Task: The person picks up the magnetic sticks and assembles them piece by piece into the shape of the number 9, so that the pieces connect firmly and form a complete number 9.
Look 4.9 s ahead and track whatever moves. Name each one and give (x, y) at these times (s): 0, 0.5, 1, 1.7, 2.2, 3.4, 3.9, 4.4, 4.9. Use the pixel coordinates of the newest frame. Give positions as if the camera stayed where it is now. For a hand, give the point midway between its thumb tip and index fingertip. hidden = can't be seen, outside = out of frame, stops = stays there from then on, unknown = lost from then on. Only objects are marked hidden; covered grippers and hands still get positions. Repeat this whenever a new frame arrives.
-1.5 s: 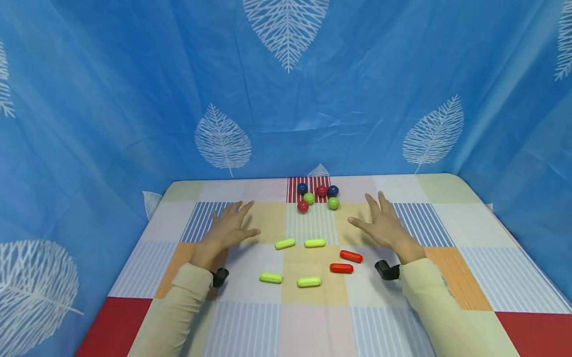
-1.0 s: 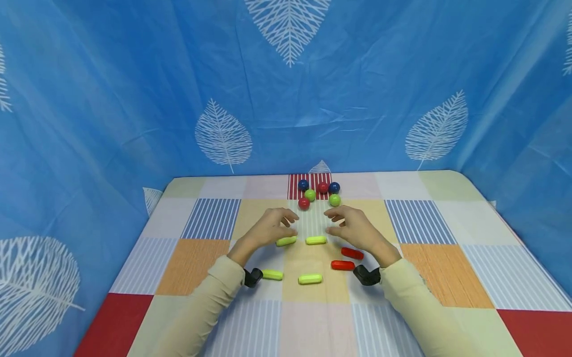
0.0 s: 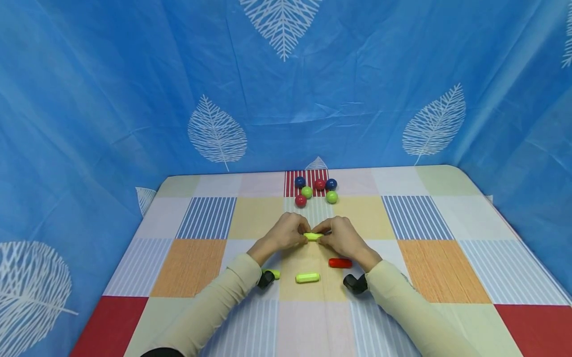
lime green magnetic stick: (313, 236) (314, 213) (313, 219) stops
lime green magnetic ball: (332, 197) (332, 197) (332, 197) (332, 197) (332, 197) (332, 195) (335, 196) (334, 212) (328, 217)
left hand: (311, 239) (312, 215) (311, 220) (312, 221) (312, 221) (312, 221) (312, 221) (312, 221) (308, 223)
right hand: (317, 237) (318, 214) (317, 219) (317, 220) (317, 219) (332, 194) (338, 196) (335, 212) (328, 217)

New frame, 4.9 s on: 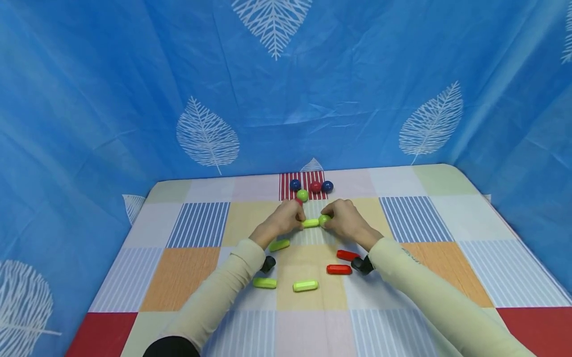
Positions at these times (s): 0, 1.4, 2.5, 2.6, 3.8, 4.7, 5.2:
red magnetic ball: hidden (300, 203) (291, 211) (287, 217) (294, 221) stops
left hand: (304, 228) (306, 215) (293, 211) (290, 217) (297, 221) (295, 218) (285, 241)

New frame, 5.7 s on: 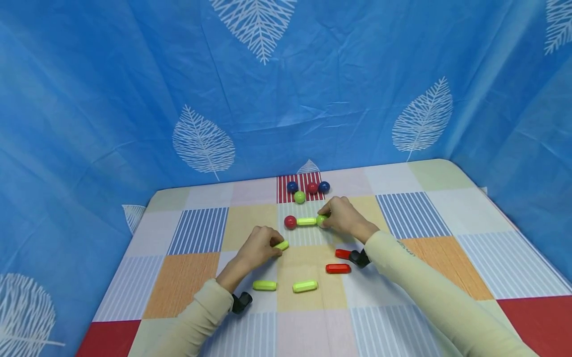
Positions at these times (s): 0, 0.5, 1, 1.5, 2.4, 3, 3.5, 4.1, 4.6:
lime green magnetic stick: (282, 246) (283, 242) (283, 231) (284, 231) (291, 239) stops
left hand: (285, 249) (286, 243) (285, 234) (287, 232) (295, 236) (295, 232) (292, 218) stops

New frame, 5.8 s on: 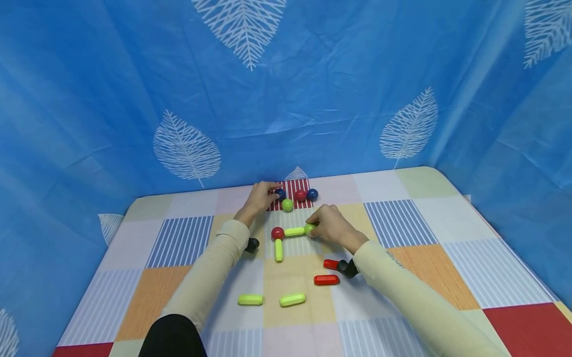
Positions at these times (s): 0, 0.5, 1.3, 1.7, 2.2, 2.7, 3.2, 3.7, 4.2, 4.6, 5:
dark blue magnetic ball: (281, 194) (278, 197) (243, 223) (250, 245) (268, 265) (277, 268) stops
left hand: (282, 190) (280, 194) (244, 220) (252, 242) (270, 263) (280, 266) stops
right hand: (309, 230) (309, 230) (309, 229) (309, 229) (309, 230) (309, 230) (309, 226) (279, 228) (277, 231) (279, 228) (311, 224)

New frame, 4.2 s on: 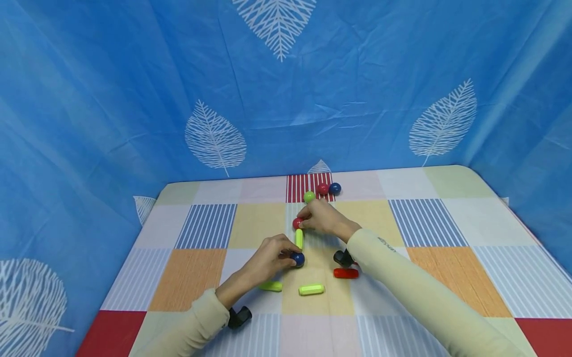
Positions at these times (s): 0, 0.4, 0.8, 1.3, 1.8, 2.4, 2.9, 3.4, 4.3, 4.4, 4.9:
red magnetic stick: (355, 259) (355, 259) (355, 259) (355, 259) (355, 259) (355, 259) (355, 259) (355, 259) (354, 258) (354, 257) (342, 252)
left hand: (301, 258) (302, 256) (301, 256) (305, 255) (299, 226) (299, 221) stops
right hand: (299, 223) (302, 221) (334, 218) (334, 223) (329, 224) (329, 223) (329, 223) (344, 224) (354, 259) (354, 258) (341, 254)

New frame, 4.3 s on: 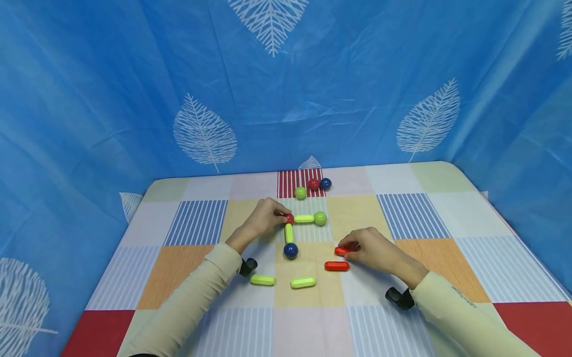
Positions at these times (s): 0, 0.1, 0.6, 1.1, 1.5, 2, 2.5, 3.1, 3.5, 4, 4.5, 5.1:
red magnetic stick: (344, 252) (344, 252) (333, 247) (314, 250) (308, 250) (306, 251) (307, 250) stops
right hand: (344, 253) (345, 253) (332, 249) (313, 252) (306, 251) (305, 253) (306, 251) (307, 251) (307, 251) (311, 247) (317, 249) (322, 229)

